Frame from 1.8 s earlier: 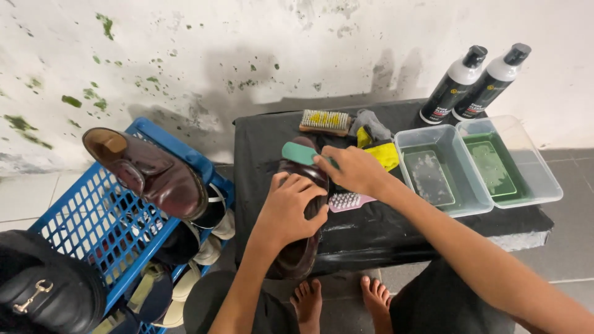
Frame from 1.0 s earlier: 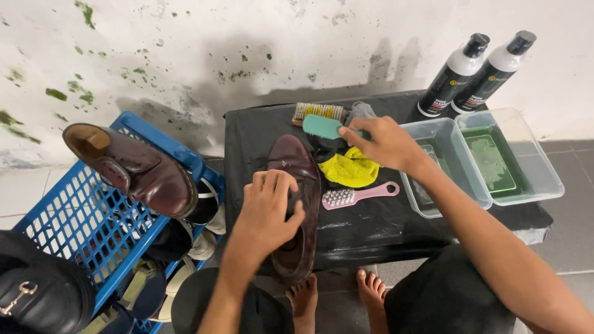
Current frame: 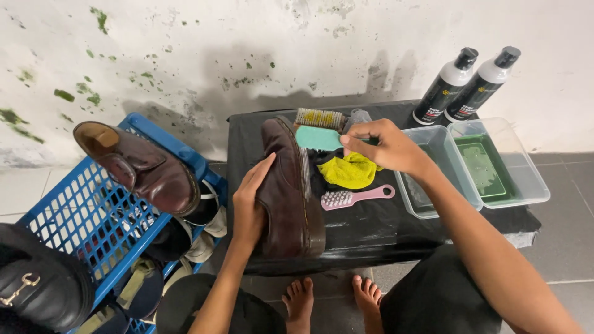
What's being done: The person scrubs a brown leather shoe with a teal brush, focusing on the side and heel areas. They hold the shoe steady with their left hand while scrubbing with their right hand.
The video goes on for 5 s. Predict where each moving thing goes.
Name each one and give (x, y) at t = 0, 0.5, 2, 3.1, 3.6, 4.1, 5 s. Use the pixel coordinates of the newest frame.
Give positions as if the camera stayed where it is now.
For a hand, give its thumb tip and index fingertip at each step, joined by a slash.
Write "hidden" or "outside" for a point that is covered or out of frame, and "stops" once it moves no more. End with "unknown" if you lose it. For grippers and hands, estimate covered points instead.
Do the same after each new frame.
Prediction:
teal brush: (331, 140) (315, 147) (321, 178) (423, 167) (423, 163) (406, 133) (319, 165)
left hand: (272, 182)/(276, 152) (286, 182)/(280, 160) (294, 189)/(282, 163) (286, 195)/(278, 161) (289, 195)/(280, 162) (290, 197)/(280, 167) (290, 188)/(283, 166)
right hand: (345, 138)/(344, 154) (324, 149)/(317, 135) (334, 176)/(324, 172) (425, 180)/(425, 163) (427, 178)/(429, 159) (432, 142)/(415, 130) (336, 170)/(326, 164)

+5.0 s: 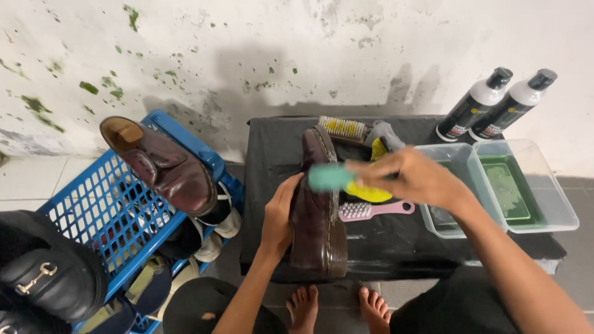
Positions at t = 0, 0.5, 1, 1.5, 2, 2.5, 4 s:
teal brush: (343, 176) (338, 174) (335, 193) (341, 186) (343, 167) (343, 166) (340, 146)
right hand: (361, 183)/(350, 175) (357, 184)/(350, 182) (350, 200)/(345, 194) (353, 190)/(341, 181) (356, 176)/(349, 168) (357, 175)/(351, 171) (351, 154)/(349, 148)

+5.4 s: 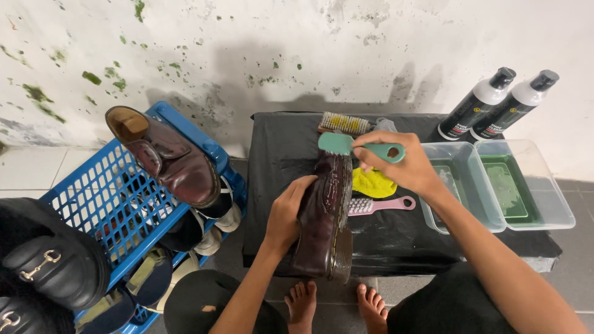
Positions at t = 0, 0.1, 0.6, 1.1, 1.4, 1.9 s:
teal brush: (358, 147) (357, 146) (356, 146) (366, 154) (366, 159) (366, 149)
right hand: (357, 155)/(352, 144) (359, 151)/(349, 140) (367, 148)/(348, 150) (376, 152)/(367, 162) (374, 159)/(365, 168) (372, 152)/(360, 155)

